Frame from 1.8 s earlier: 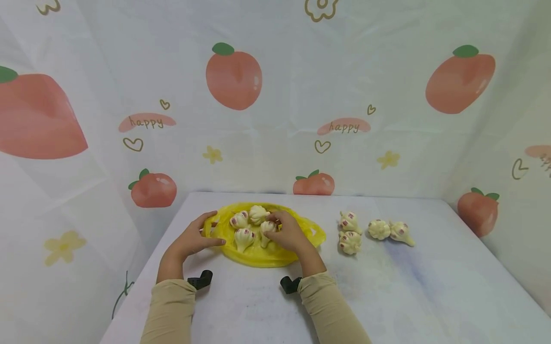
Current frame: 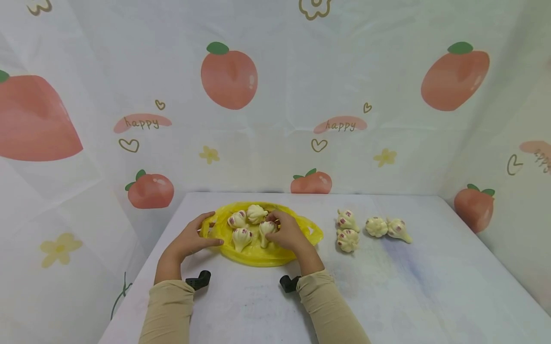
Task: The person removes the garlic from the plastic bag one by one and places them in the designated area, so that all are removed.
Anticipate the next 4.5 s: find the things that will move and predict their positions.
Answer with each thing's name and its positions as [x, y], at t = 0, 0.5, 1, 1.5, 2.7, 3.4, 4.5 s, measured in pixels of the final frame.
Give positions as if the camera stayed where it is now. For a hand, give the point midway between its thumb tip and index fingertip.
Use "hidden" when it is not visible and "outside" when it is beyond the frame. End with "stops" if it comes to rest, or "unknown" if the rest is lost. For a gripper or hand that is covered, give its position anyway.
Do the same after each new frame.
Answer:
white garlic bulb with purple marks: [266, 230] [267, 230] [268, 231] [270, 223] [296, 215] [327, 225] [365, 235]
right hand: [262, 230] [264, 231] [265, 231] [267, 224] [298, 217] [330, 226] [365, 233]

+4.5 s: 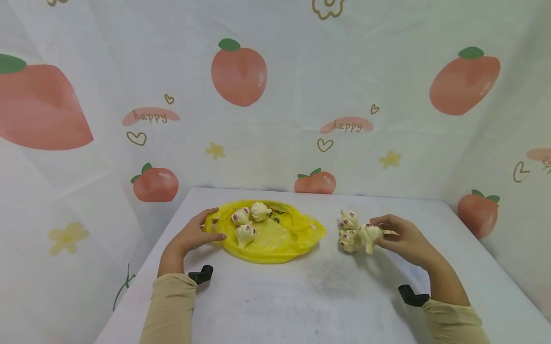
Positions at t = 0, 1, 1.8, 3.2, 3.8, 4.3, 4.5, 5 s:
white garlic bulb with purple marks: [370, 236] [373, 243] [373, 248] stops
right hand: [371, 234] [373, 242] [374, 241] [366, 238] [353, 230] [324, 216] [308, 211] [274, 210]

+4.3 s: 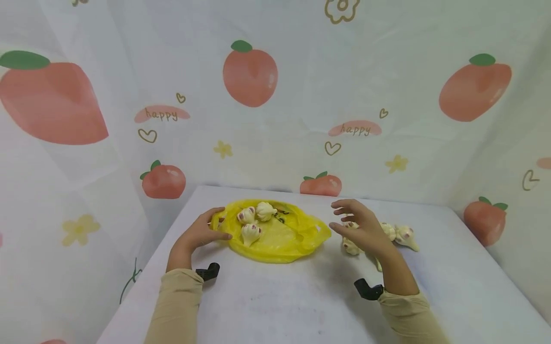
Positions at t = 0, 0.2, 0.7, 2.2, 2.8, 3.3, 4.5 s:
right hand: [330, 217] [314, 212] [281, 210] [248, 230] [246, 233] [246, 234] [251, 224]

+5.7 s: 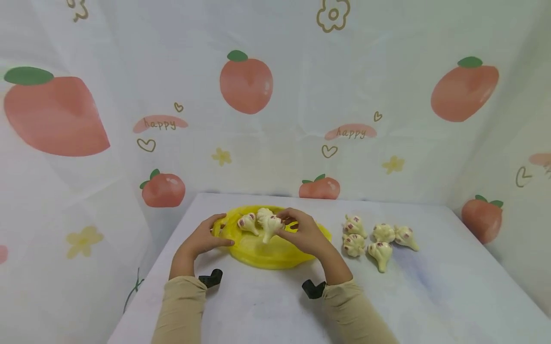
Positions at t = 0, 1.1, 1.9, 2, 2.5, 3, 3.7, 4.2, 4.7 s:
white garlic bulb with purple marks: [271, 226] [321, 237] [335, 232] [337, 232] [344, 231] [350, 233] [355, 237] [365, 239] [392, 238]
right hand: [273, 227] [321, 236] [335, 234] [338, 234] [345, 233] [352, 234] [356, 238] [367, 240] [394, 238]

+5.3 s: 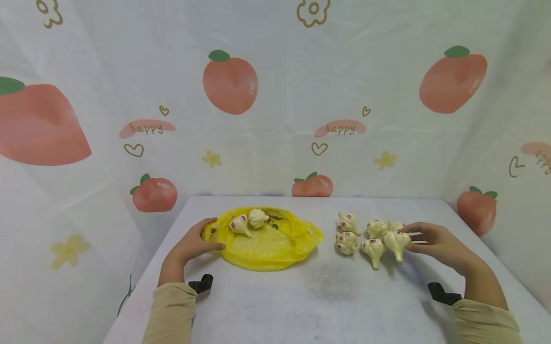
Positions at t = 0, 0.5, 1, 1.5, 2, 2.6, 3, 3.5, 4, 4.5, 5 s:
white garlic bulb with purple marks: [397, 243] [395, 254] stops
right hand: [403, 241] [402, 246] [400, 245] [390, 236] [379, 230] [368, 231] [353, 231] [328, 227] [300, 218] [279, 213] [263, 209]

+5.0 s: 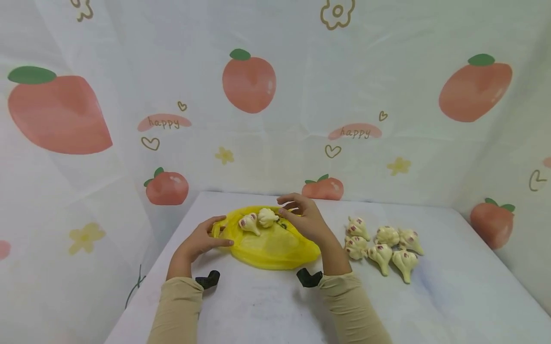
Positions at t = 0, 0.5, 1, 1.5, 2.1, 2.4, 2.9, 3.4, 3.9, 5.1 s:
white garlic bulb with purple marks: [267, 217] [267, 217] [267, 217] [266, 218] [267, 222] [268, 226] [267, 230] [267, 229] [267, 222] [333, 223]
right hand: [275, 208] [271, 208] [274, 214] [273, 220] [273, 228] [270, 225] [265, 229] [265, 228] [266, 222] [336, 223]

